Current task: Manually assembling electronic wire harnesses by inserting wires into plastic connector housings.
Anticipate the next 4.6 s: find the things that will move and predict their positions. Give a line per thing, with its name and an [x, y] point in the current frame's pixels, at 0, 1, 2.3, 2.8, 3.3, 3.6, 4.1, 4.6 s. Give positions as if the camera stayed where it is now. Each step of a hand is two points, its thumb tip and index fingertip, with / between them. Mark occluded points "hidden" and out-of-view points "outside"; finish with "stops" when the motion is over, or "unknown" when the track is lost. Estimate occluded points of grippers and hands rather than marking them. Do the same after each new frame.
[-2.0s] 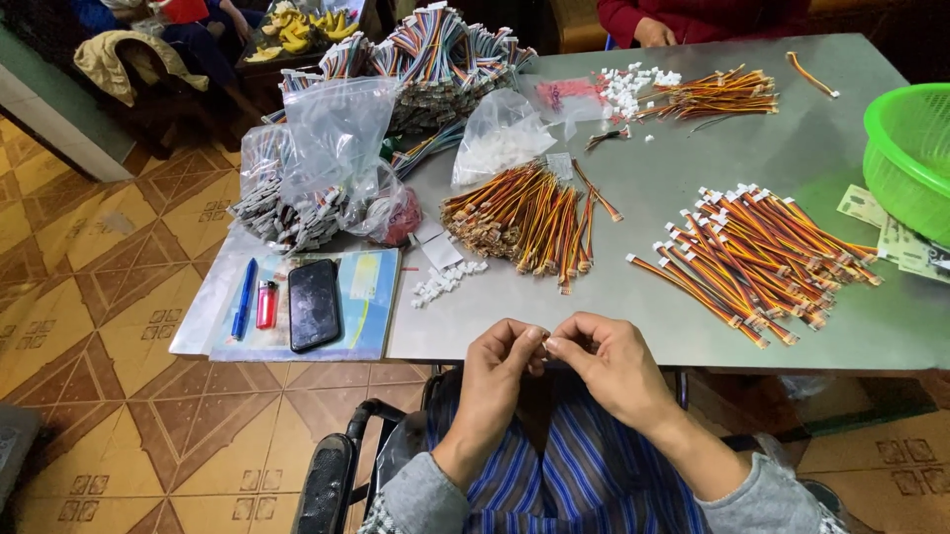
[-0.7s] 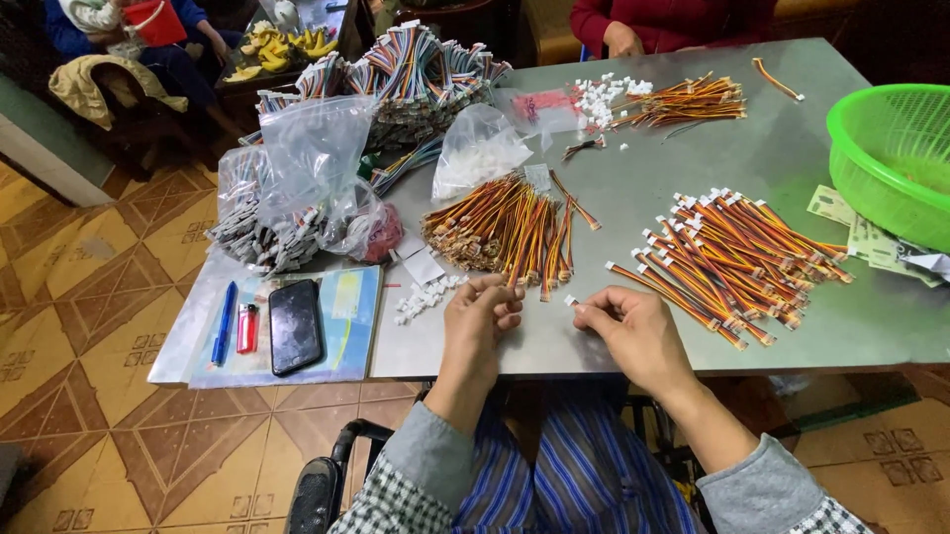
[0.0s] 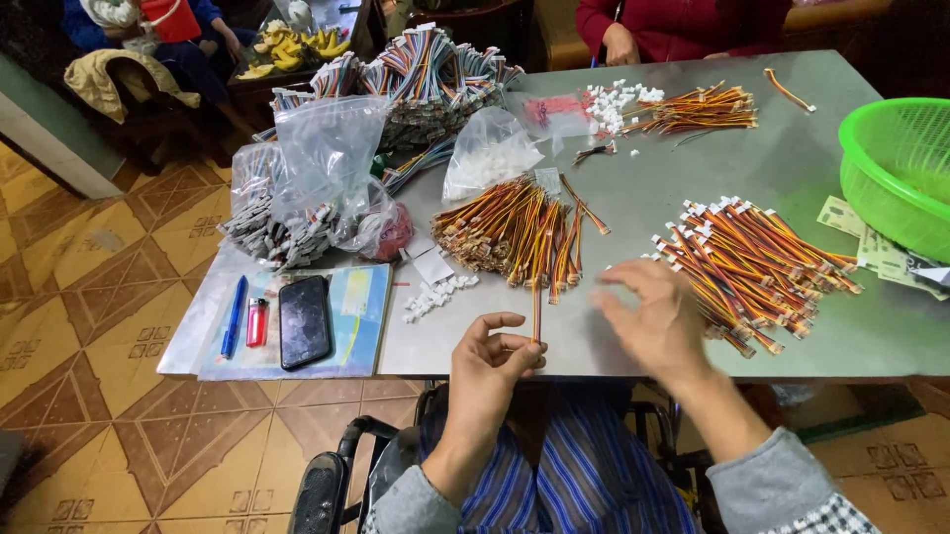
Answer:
orange, red and black wire harness: [536, 309] [548, 380] [597, 369] [596, 374] [597, 375] [595, 369] [553, 357] [546, 360]
small white connector housing: hidden hidden hidden hidden hidden [499, 306] [524, 343] [527, 349]
left hand: [539, 343]/[524, 322] [548, 435]/[536, 398] [486, 295]/[468, 280] [474, 286]/[468, 283] [482, 293]/[476, 289] [506, 312]/[501, 305] [522, 342]/[528, 333] [521, 345]/[534, 338]
right hand: [591, 296]/[600, 280] [544, 348]/[549, 345] [557, 333]/[558, 332] [552, 340]/[553, 339] [554, 341]/[555, 342] [555, 339]/[555, 341] [546, 358]/[544, 356] [544, 364]/[544, 362]

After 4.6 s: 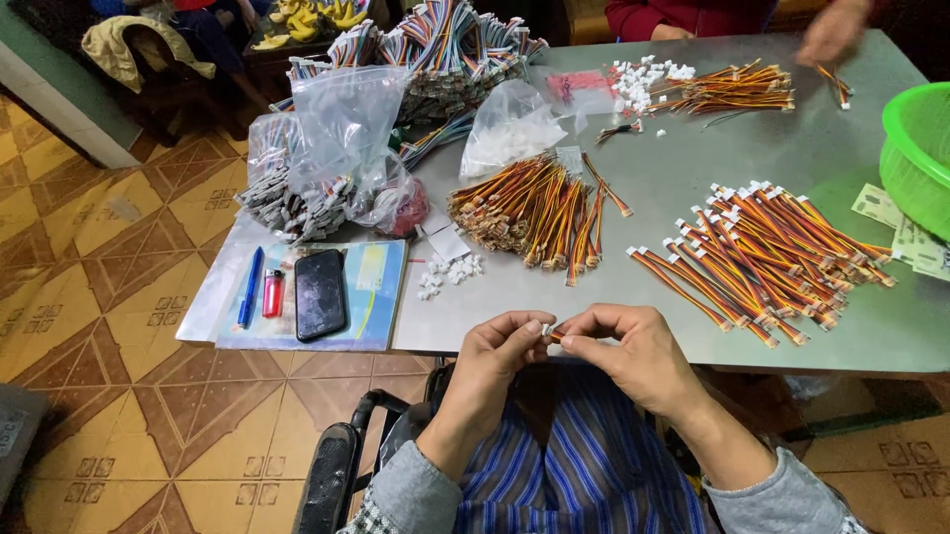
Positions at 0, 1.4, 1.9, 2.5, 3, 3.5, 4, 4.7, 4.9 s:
orange, red and black wire harness: [564, 341] [558, 341] [553, 338] [555, 339] [557, 341] [587, 307] [626, 309] [699, 301] [694, 302]
orange, red and black wire harness: hidden hidden hidden hidden hidden hidden [557, 238] [543, 280] [547, 282]
small white connector housing: [545, 329] [544, 336] [543, 333] [548, 341] [552, 347] [582, 303] [596, 286] [637, 266] [646, 261]
left hand: [538, 325]/[552, 319] [544, 335]/[554, 324] [541, 322]/[550, 327] [542, 321]/[551, 343] [545, 316]/[555, 331] [579, 287]/[582, 299] [570, 276]/[558, 270] [528, 301]/[525, 308] [528, 313]/[534, 324]
right hand: [562, 345]/[562, 343] [562, 339]/[554, 341] [555, 335]/[543, 339] [554, 332]/[550, 346] [560, 336]/[555, 347] [585, 309]/[581, 319] [598, 302]/[594, 310] [612, 286]/[616, 298] [583, 310]/[577, 315]

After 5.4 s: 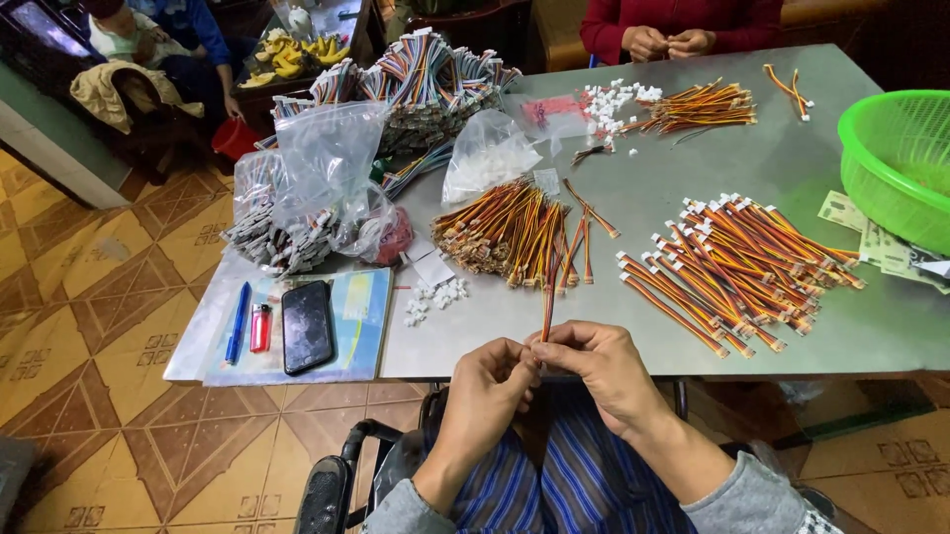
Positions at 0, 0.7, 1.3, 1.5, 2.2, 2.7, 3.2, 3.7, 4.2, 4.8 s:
orange, red and black wire harness: [548, 314] [552, 377] [559, 435] [566, 409] [589, 374] [584, 373] [577, 383] [584, 388] [546, 361] [541, 362]
small white connector housing: hidden hidden hidden hidden hidden [514, 324] [529, 344] stops
left hand: [537, 356]/[537, 373] [535, 431]/[539, 442] [533, 361]/[530, 370] [523, 349]/[519, 360] [478, 294]/[453, 297] [513, 326]/[514, 323] [524, 338]/[532, 334] [531, 350]/[535, 341] stops
right hand: [534, 349]/[536, 345] [550, 341]/[553, 340] [528, 384]/[544, 399] [526, 369]/[525, 378] [549, 345]/[549, 344] [542, 350]/[541, 349] [543, 358]/[543, 358] [546, 358]/[543, 363] [549, 358]/[535, 365] [543, 355]/[533, 361]

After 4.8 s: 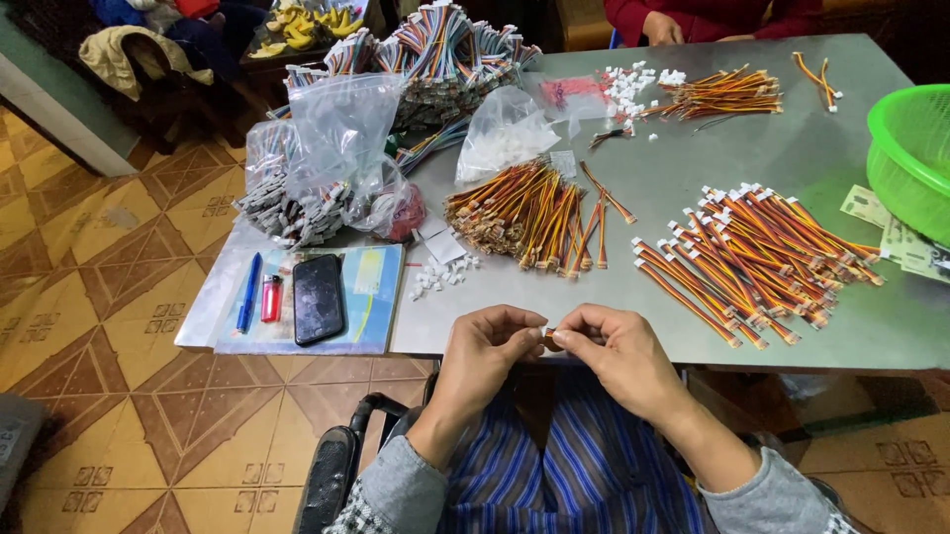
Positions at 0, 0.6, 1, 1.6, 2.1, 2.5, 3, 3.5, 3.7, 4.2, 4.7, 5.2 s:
orange, red and black wire harness: [555, 343] [553, 337] [573, 357] [606, 363] [690, 283] [690, 294] [689, 298] stops
orange, red and black wire harness: hidden hidden hidden hidden hidden [574, 218] [523, 275] [568, 288] [567, 307] [571, 353] [571, 402] [577, 405]
small white connector housing: [545, 332] [544, 334] [543, 335] [559, 331] [639, 259] [639, 263] hidden hidden hidden hidden hidden hidden
left hand: [542, 334]/[546, 324] [542, 322]/[547, 337] [535, 319]/[541, 340] [552, 311]/[559, 327] [604, 263]/[584, 251] [578, 267]/[574, 258] [538, 291]/[525, 271] [558, 341]/[540, 316] [566, 359]/[546, 326] [568, 405]/[553, 375] [555, 338]/[554, 340] [556, 335]/[553, 337]
right hand: [555, 337]/[545, 343] [548, 335]/[544, 343] [548, 333]/[547, 343] [564, 330]/[561, 334] [653, 286]/[658, 270] [657, 286]/[663, 275] [632, 278]/[633, 273] [543, 332]/[547, 338] [553, 326]/[561, 330] [568, 316]/[574, 315] [546, 356]/[564, 369] [548, 356]/[561, 368]

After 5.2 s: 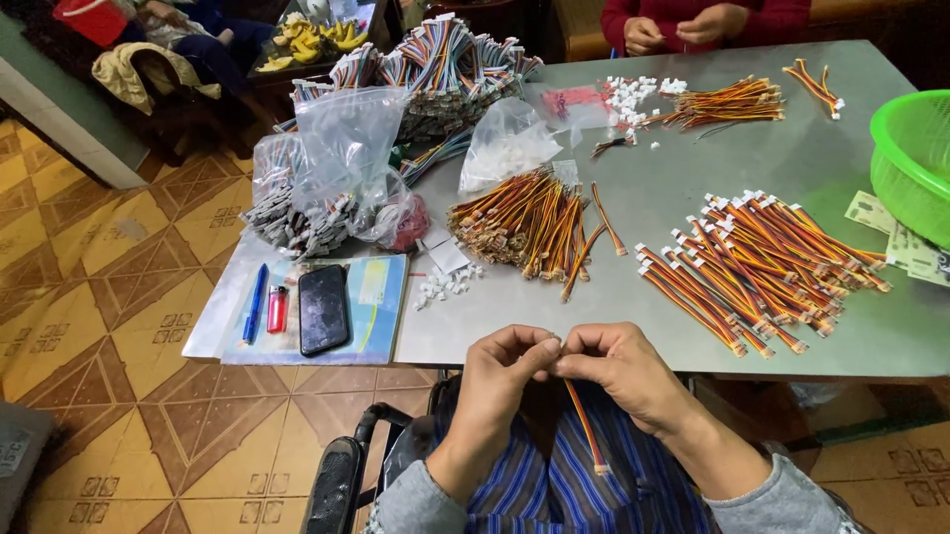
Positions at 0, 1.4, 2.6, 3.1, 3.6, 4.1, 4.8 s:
orange, red and black wire harness: [582, 414] [594, 346] [570, 334] [565, 340] stops
small white connector housing: hidden [445, 291] [543, 322] [549, 329] [552, 337] stops
left hand: [560, 343]/[557, 345] [468, 294]/[454, 287] [534, 319]/[550, 318] [546, 326]/[555, 321] [548, 332]/[554, 327] stops
right hand: [552, 364]/[566, 377] [570, 332]/[569, 334] [568, 334]/[564, 336] [566, 339]/[562, 342] [569, 340]/[566, 351] [567, 347]/[559, 350] [564, 343]/[552, 346]

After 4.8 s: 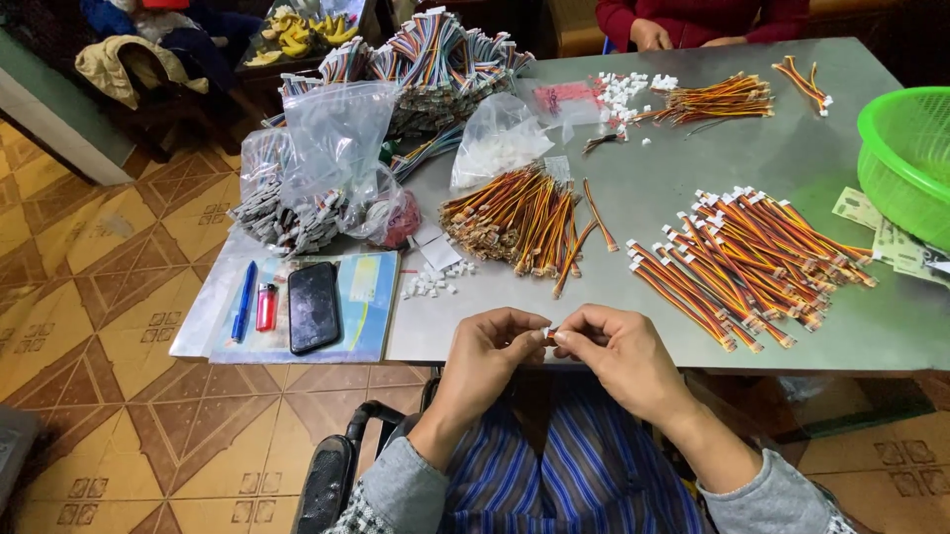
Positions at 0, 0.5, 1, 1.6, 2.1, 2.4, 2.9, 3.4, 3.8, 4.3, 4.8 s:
orange, red and black wire harness: [557, 340] [555, 340] [550, 340] [553, 335] [548, 337] [550, 334] [676, 277] [610, 289] [574, 310] [624, 284] [646, 276]
small white connector housing: [546, 332] hidden hidden hidden [543, 329] [582, 293] [635, 244] [576, 275] [545, 301] [588, 264] [609, 253]
left hand: [544, 334]/[548, 327] [547, 328]/[552, 337] [542, 324]/[553, 333] [546, 324]/[552, 334] [538, 320]/[548, 334] [543, 319]/[552, 337] [559, 300]/[557, 293] [540, 276]/[562, 298] [543, 289]/[550, 312] [541, 281]/[555, 293] [566, 315]/[567, 303]
right hand: [557, 339]/[545, 343] [551, 339]/[547, 349] [550, 343]/[556, 349] [552, 336]/[550, 343] [549, 339]/[547, 342] [550, 336]/[553, 348] [649, 256]/[650, 258] [588, 285]/[588, 285] [556, 316]/[560, 314] [604, 277]/[603, 278] [602, 223]/[616, 223]

